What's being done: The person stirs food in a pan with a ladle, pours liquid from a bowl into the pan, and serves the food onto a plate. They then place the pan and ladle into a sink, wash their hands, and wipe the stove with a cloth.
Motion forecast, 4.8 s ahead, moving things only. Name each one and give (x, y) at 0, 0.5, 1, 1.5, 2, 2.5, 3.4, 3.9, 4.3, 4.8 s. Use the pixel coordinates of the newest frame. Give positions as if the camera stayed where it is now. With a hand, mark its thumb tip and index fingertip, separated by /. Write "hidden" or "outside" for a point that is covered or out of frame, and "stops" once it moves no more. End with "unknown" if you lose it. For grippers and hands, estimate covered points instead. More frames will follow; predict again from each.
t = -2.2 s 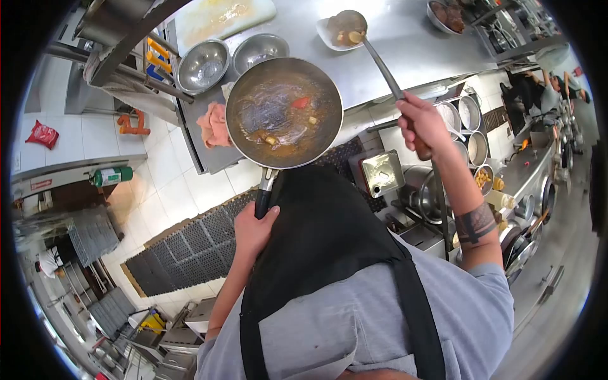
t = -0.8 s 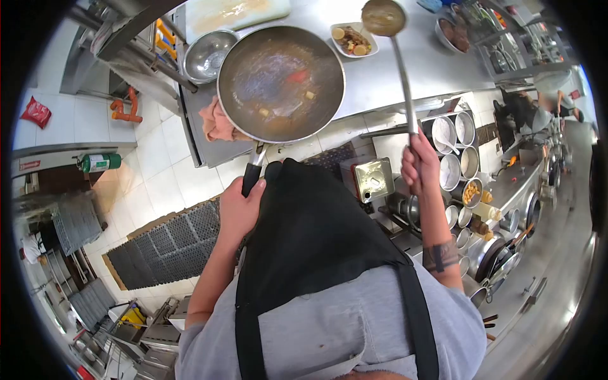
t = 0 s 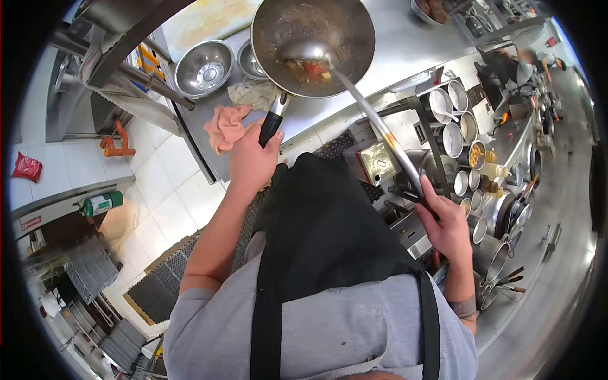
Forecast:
frying pan with black handle: (313, 43) (324, 47) (316, 62) (301, 52) (263, 75) (254, 116) (260, 123) (252, 123) (252, 127) (246, 145)
long metal ladle: (369, 112) (361, 137) (382, 114) (360, 116) (390, 64) (399, 64) (402, 66) (403, 66) (400, 65) (405, 71)
left hand: (281, 131)/(270, 124) (283, 128)/(270, 131) (280, 145)/(270, 132) (270, 135)/(259, 128) (266, 170)/(255, 183) (305, 208)/(306, 221) (315, 218)/(317, 231) (304, 218)/(304, 232) (302, 220)/(299, 233) (296, 237)/(295, 250)
right hand: (422, 209)/(425, 175) (406, 218)/(395, 194) (431, 181)/(408, 164) (426, 174)/(400, 165) (413, 120)/(412, 100) (424, 115)/(423, 96) (427, 114)/(424, 96) (427, 115)/(425, 97) (428, 115)/(427, 96) (420, 118)/(415, 101)

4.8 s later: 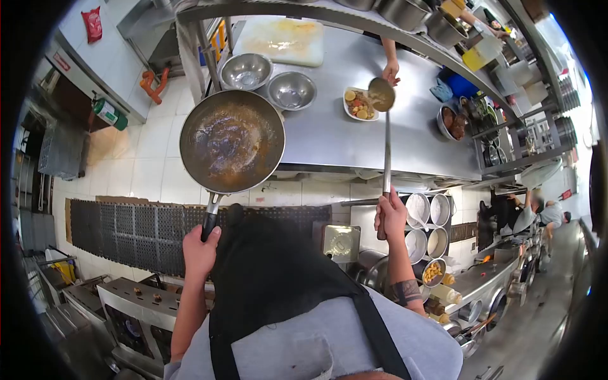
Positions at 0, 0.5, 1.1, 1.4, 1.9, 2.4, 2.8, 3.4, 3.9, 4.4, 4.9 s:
frying pan with black handle: (233, 142) (186, 157) (104, 214) (90, 240) (70, 263) (53, 291) (67, 299) (70, 303) stops
long metal ladle: (388, 152) (243, 159) (92, 193) (55, 212) (39, 239) hidden hidden hidden hidden (47, 297) (47, 297)
left hand: (216, 227)/(209, 238) (139, 240)/(139, 244) (83, 254)/(89, 261) (71, 258)/(76, 263) (53, 267)/(57, 269) unknown
right hand: (381, 198)/(386, 184) (256, 249)/(247, 231) (103, 206)/(104, 205) (61, 200)/(63, 203) (40, 223)/(43, 227) (28, 230)/(29, 233) unknown

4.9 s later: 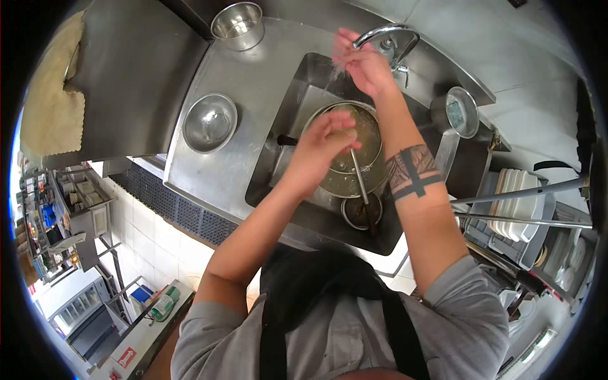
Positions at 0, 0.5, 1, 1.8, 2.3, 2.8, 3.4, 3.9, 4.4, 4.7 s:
beige towel: (51, 95) (51, 95) (51, 95) (51, 95) (51, 95) (51, 95) (51, 95) (51, 95) (44, 90) (79, 24)
curved chrome faucet: (389, 30) (422, 63) stops
left hand: (348, 130)/(347, 113) (382, 102)/(394, 106) (385, 74)/(388, 74) (388, 94)/(397, 104) (402, 99)/(403, 107) (387, 147)/(387, 153) (234, 215)/(236, 208) (206, 290)/(204, 290) (218, 313)/(220, 315) (187, 290)/(189, 292)
right hand: (344, 59)/(339, 48) (386, 89)/(386, 79) (368, 85)/(381, 75) (385, 66)/(377, 67) (369, 108)/(366, 104) (406, 62)/(406, 66) (341, 184)/(345, 175) (63, 145)/(76, 129) unknown

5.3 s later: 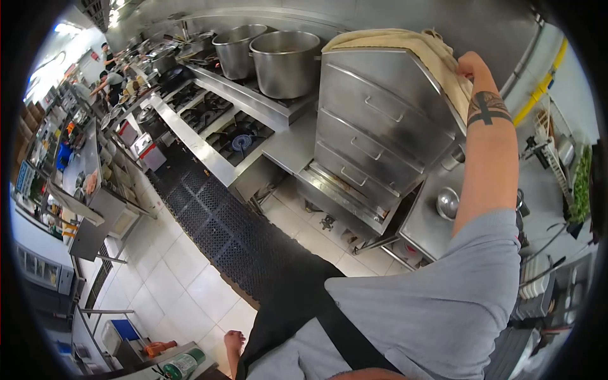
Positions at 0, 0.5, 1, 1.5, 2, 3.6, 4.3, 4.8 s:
beige towel: (435, 59) (273, 49) (146, 286) (166, 298) (167, 296) (362, 42) stops
left hand: (237, 329)/(240, 330) (204, 254)/(206, 234) (126, 269)/(132, 251) (151, 292)/(155, 284) (159, 274)/(160, 272) (231, 297)/(232, 298) (161, 284)/(163, 289) (131, 231)/(133, 237)
right hand: (461, 67)/(465, 69) (164, 136)/(166, 121) (149, 317)/(149, 311) (98, 297)/(94, 290) (159, 289)/(153, 279) (266, 2)/outside (166, 178)/(167, 171) (133, 151)/(137, 149)

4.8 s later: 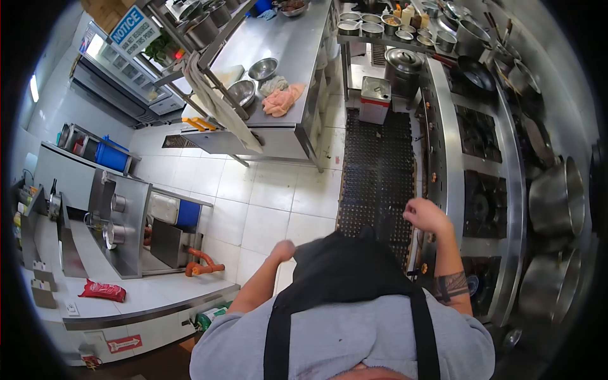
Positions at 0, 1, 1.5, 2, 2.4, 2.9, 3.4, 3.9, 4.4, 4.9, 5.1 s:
pink cloth: (282, 100) (435, 134) (443, 316) (433, 260) (425, 292) (438, 252) (479, 249) (508, 249) (475, 321) (468, 295) (516, 263)
left hand: (296, 245)/(291, 247) (401, 130)/(414, 117) (404, 205)/(407, 206) (434, 239)/(435, 237) (428, 241)/(428, 239) (430, 213)/(428, 212) (392, 203)/(391, 202) (402, 196)/(400, 195) (390, 192)/(390, 192) (348, 169)/(351, 170) (342, 154)/(342, 157)
right hand: (406, 214)/(411, 212) (443, 137)/(446, 134) (448, 302)/(452, 307) (450, 263)/(459, 263) (441, 277)/(449, 279) (458, 247)/(466, 247) (482, 249)/(487, 248) (510, 250)/(512, 246) (479, 321)/(480, 322) (478, 310)/(475, 311) (517, 274)/(516, 275)

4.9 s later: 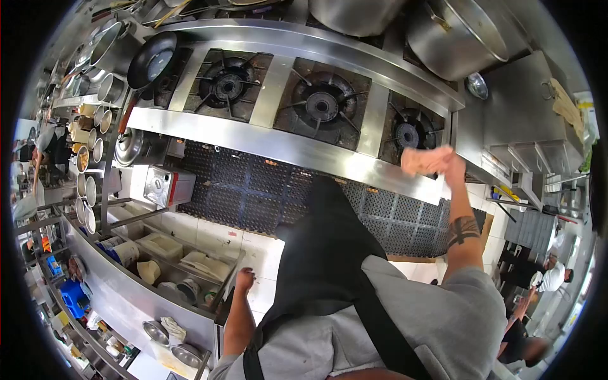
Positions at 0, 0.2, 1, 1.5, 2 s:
pink cloth: (424, 161) (421, 98) (225, 181) (179, 237) (196, 376)
left hand: (254, 269)/(255, 264) (238, 272)/(240, 270) (248, 261)/(246, 254) (304, 323)/(301, 320) (286, 372)/(282, 369)
right hand: (446, 153)/(443, 156) (428, 88)/(425, 88) (239, 177)/(238, 175) (176, 249)/(179, 243) outside/(214, 378)

